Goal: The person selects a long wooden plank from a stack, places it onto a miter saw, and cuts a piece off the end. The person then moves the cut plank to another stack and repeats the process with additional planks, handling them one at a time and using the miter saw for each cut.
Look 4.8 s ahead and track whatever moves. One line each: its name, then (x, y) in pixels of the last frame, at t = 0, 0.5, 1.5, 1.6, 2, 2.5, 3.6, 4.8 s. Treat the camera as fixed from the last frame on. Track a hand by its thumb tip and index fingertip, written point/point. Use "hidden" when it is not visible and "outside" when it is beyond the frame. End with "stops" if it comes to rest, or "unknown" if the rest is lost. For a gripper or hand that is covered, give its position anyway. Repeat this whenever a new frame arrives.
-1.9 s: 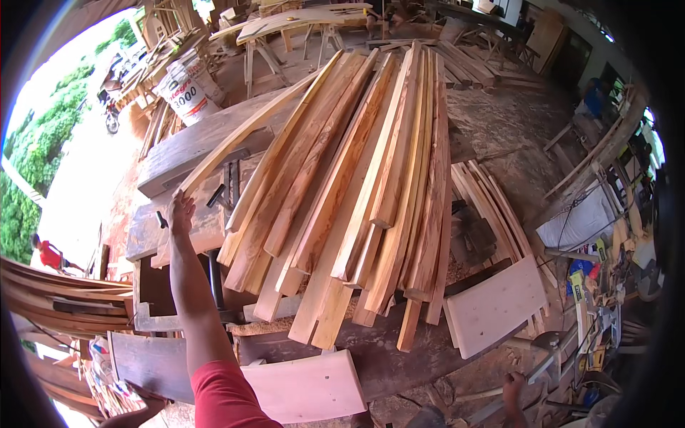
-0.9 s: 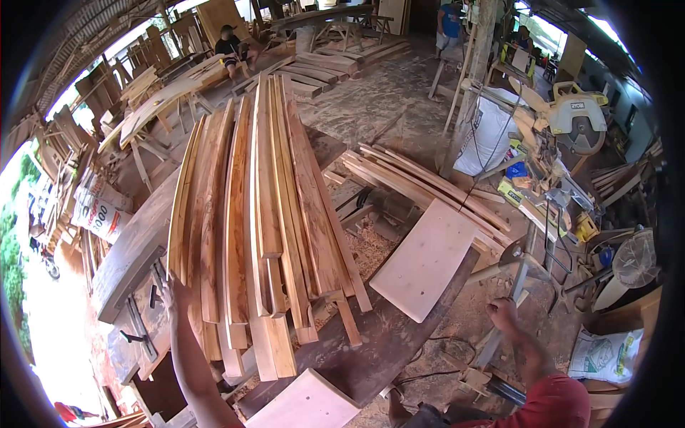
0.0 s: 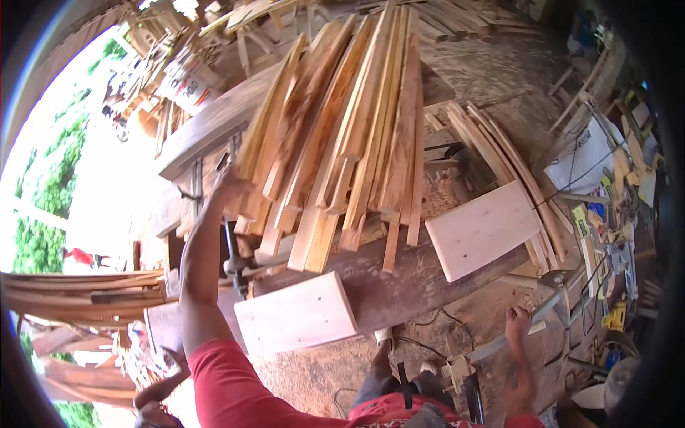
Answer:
pair of long pale wooden planks: (265, 112) (288, 271) (363, 372) (377, 374) (420, 402) (494, 426) (552, 303) (519, 319)
left hand: (252, 188)/(241, 168) (308, 357)/(294, 334) outside/(385, 406) outside/(402, 410) (384, 377)/(400, 354) (452, 424)/(463, 398) (525, 332)/(519, 321) (494, 354)/(493, 342)
right hand: (509, 308)/(511, 311) (502, 292)/(504, 291) (388, 417)/(384, 408) outside/(412, 412) outside outside/(568, 421) (609, 235)/(613, 223) (612, 221)/(614, 203)

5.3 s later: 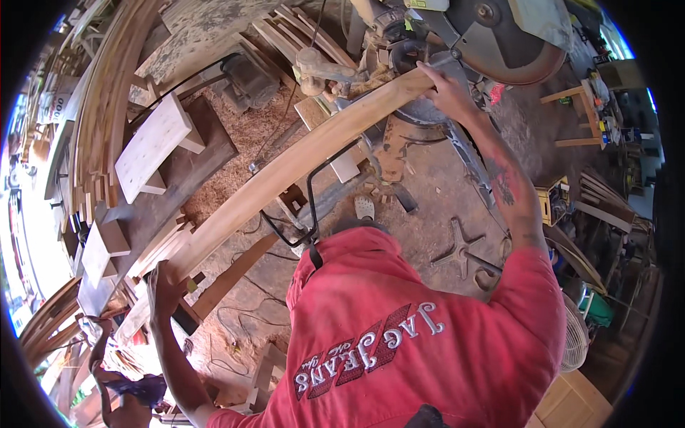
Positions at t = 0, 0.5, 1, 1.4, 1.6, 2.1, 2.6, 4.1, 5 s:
pair of long pale wooden planks: (262, 188) (274, 177) (300, 161) (295, 163) (297, 164) (289, 158) (279, 174) (291, 164) (288, 167)
Ryobi miter saw head: (503, 27) (503, 27) (503, 27) (503, 27) (503, 27) (503, 27) (499, 30) (471, 66) (464, 45)
left hand: (185, 281)/(166, 260) (223, 269)/(182, 217) (292, 157)/(267, 181) (313, 136)/(284, 153) (358, 114)/(314, 137) (362, 107)/(319, 134) (351, 111)/(313, 141) (350, 114)/(316, 141) (354, 112)/(315, 133)
right hand: (424, 92)/(417, 61) (422, 92)/(418, 61) (425, 93)/(421, 66) (428, 92)/(428, 64) (445, 98)/(449, 73) unknown

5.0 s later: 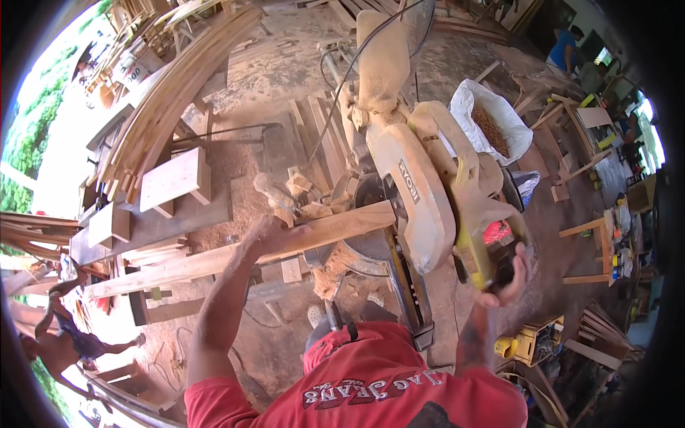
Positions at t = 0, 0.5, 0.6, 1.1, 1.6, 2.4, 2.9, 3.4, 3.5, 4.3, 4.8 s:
pair of long pale wooden planks: (244, 254) (242, 248) (237, 251) (249, 244) (254, 240) (249, 243) (239, 243) (241, 240) (217, 256) (210, 328) (191, 326)
Ryobi miter saw head: (423, 187) (453, 140) (435, 143) (421, 168) stops
small wood offcut: hidden hidden hidden hidden (390, 210) (442, 292) hidden hidden hidden hidden hidden
left hand: (309, 229)/(281, 234) (306, 227)/(283, 230) (294, 230)/(276, 232) (298, 218)/(283, 217) (290, 218)/(271, 217) (295, 218)/(277, 218) (308, 217)/(292, 202) (335, 211)/(321, 194) (322, 230)/(301, 221) (319, 368)/(304, 345) (257, 373)/(236, 345)
right hand: (493, 304)/(518, 253) (534, 148)/(562, 121) (522, 116)/(536, 103) (484, 216)/(511, 197) (383, 224)/(390, 198) (447, 289)/(444, 290) (449, 348)/(447, 351) (406, 392)/(407, 389) (433, 352)/(433, 353) (361, 384)/(363, 356) (375, 395)/(377, 373)

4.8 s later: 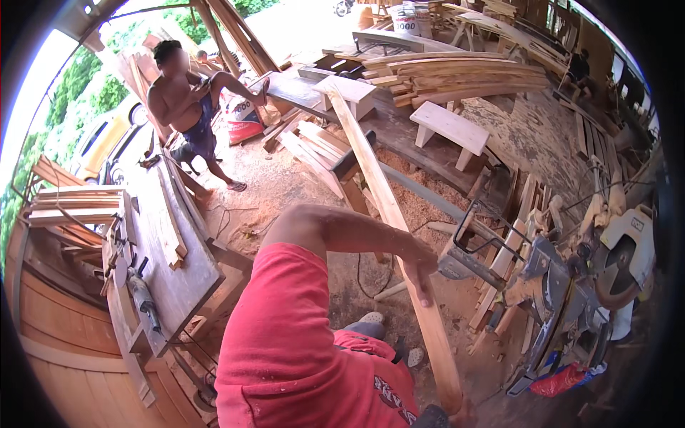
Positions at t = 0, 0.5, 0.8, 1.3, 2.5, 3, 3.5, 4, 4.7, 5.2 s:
pair of long pale wooden planks: (394, 219) (417, 276) (400, 245) (377, 341) (440, 390) (466, 356) (472, 350) (475, 325) (526, 267) (526, 267)
left hand: (423, 302)/(412, 269) (437, 320)/(430, 268) (360, 240)/(418, 233) (387, 327)/(399, 305) (436, 366)/(434, 372) outside (422, 416)/(429, 409) (455, 363)/(448, 367) (424, 355)/(416, 354) (338, 330)/(336, 320)

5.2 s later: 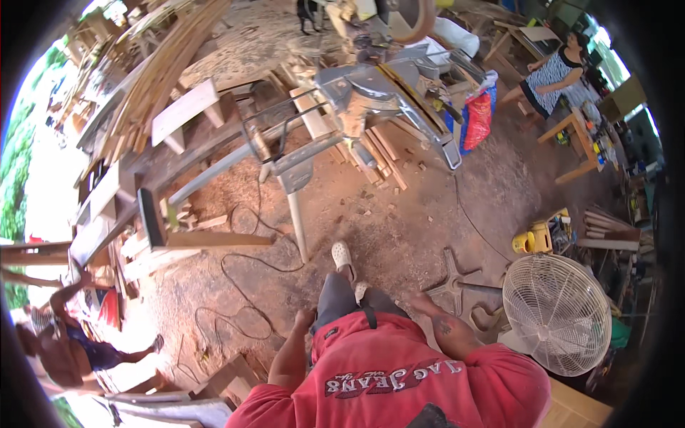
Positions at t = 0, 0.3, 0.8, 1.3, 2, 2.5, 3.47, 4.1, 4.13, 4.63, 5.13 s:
left hand: (320, 313)/(310, 311) (288, 316)/(289, 317) (197, 302)/(200, 300) (146, 251)/(151, 248) (103, 154)/(100, 149) (114, 146)/(109, 143) (129, 131)/(119, 128) (129, 133)/(120, 126) (130, 133)/(119, 126) (120, 139)/(115, 140) (124, 130)/(125, 138)
right hand: (403, 295)/(408, 296) (395, 305)/(403, 304) (283, 279)/(292, 275) (182, 208)/(183, 194) (222, 172)/(233, 174) (234, 175)/(240, 174) (244, 179)/(249, 178) stops

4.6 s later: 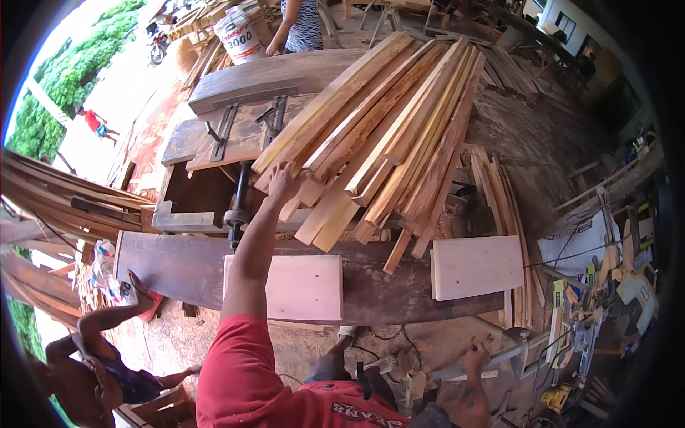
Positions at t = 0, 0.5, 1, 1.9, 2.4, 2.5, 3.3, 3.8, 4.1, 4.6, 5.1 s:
pair of long reddish wooden planks: (366, 107) (365, 107) (341, 129) (351, 121) (334, 131) (331, 160) (273, 360) (294, 339) (354, 323) (435, 412) (443, 390)
left hand: (311, 171)/(294, 160) (325, 162)/(314, 169) (272, 223)/(257, 218) (286, 193)/(287, 209) (271, 205)/(278, 217) (265, 233)/(275, 246) outside outside (261, 427)/(243, 420) (221, 402)/(212, 386) (252, 397)/(249, 383)
right hand: (472, 343)/(473, 343) (473, 345)/(474, 342) (472, 345)/(473, 344) (471, 344)/(473, 343) (470, 340)/(473, 340) (471, 337)/(473, 338) (371, 314)/(360, 300) (316, 318)/(290, 319) (362, 355)/(308, 361) (418, 425)/(389, 414) (486, 399)/(473, 383)

